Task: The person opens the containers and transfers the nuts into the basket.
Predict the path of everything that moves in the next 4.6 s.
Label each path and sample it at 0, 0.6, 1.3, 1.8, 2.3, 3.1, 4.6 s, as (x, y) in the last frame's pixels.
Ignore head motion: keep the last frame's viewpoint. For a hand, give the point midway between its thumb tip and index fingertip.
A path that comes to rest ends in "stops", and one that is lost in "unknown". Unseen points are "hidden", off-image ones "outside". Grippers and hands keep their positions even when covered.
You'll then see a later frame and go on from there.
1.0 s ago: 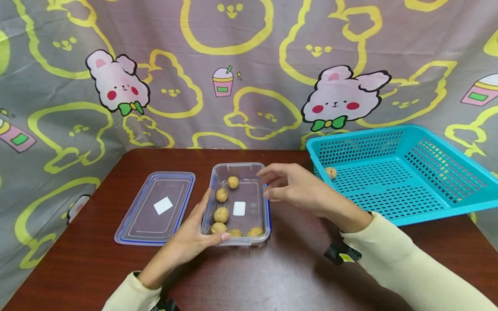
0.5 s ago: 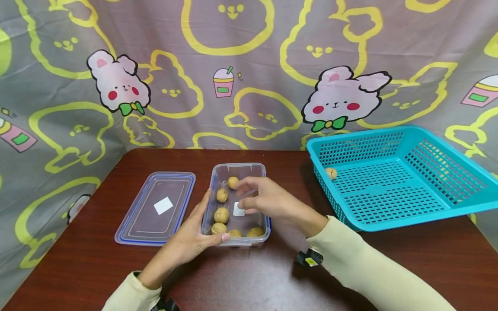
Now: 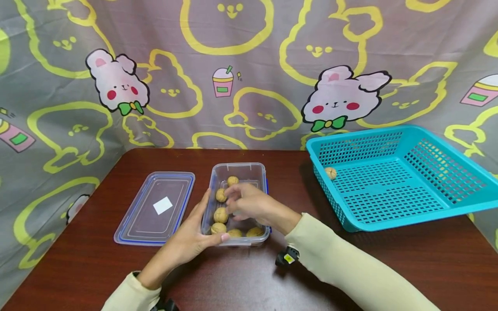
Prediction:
walnut: (221, 215) (220, 215) (219, 210) (218, 209) (219, 203) (236, 168) (345, 154)
right hand: (224, 204) (220, 206) (217, 208) (216, 207) (216, 201) (233, 165) (344, 152)

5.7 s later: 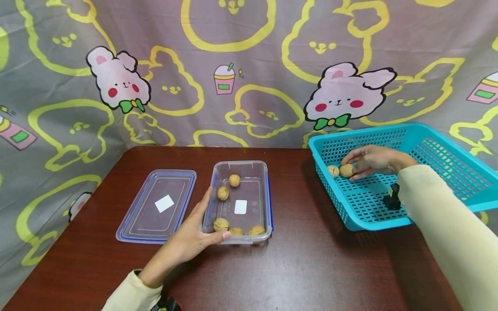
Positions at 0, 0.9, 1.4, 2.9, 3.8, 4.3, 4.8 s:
right hand: (347, 168) (349, 142) (332, 133) (237, 196) (220, 215) (217, 218) (217, 225)

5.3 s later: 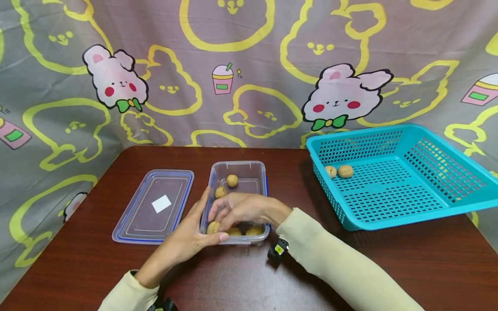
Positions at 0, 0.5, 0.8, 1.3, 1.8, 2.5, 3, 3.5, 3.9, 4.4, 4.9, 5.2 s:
walnut: (214, 228) (213, 226) (216, 217) (239, 191) (291, 161) (344, 144) (359, 153) (361, 164) (360, 169) stops
right hand: (215, 229) (213, 227) (213, 216) (236, 189) (287, 158) (345, 140) (358, 150) (361, 162) (361, 166) (373, 159) (361, 152) (344, 153)

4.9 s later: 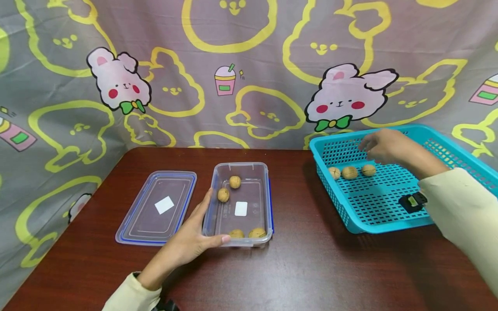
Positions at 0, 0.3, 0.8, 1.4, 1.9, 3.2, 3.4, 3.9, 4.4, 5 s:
walnut: (237, 234) (237, 234) (237, 234) (237, 234) (237, 234) (233, 233) (232, 232) (225, 230) (227, 224) (249, 206)
right hand: (366, 153) (348, 154) (293, 184) (248, 203) (233, 212) (223, 230) (222, 229) (222, 233) (225, 229) (246, 206)

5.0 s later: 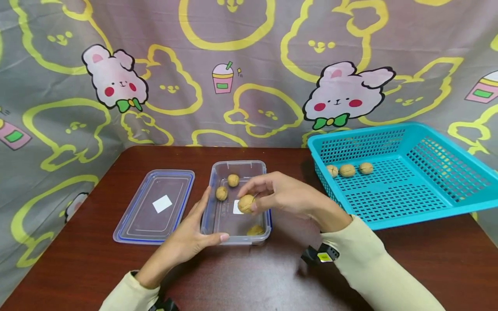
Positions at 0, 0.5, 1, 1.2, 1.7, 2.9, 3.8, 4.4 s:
walnut: (247, 204) (299, 180) (338, 171) (342, 173) (351, 182) (349, 196) stops
right hand: (244, 204) (297, 180) (336, 168) (341, 170) (349, 180) (347, 195) (361, 174) (331, 175)

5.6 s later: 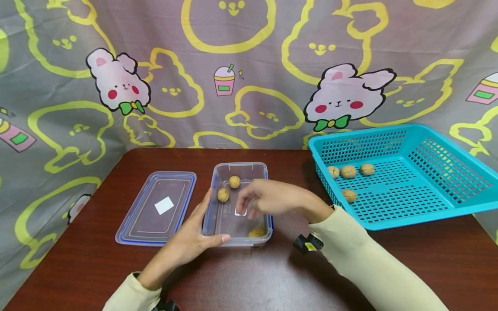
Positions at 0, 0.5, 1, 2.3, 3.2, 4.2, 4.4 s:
walnut: (257, 233) (257, 233) (257, 233) (241, 230) (244, 211) (336, 157) (345, 160)
right hand: (249, 211) (245, 219) (238, 230) (237, 234) (241, 215) (335, 157) (345, 158)

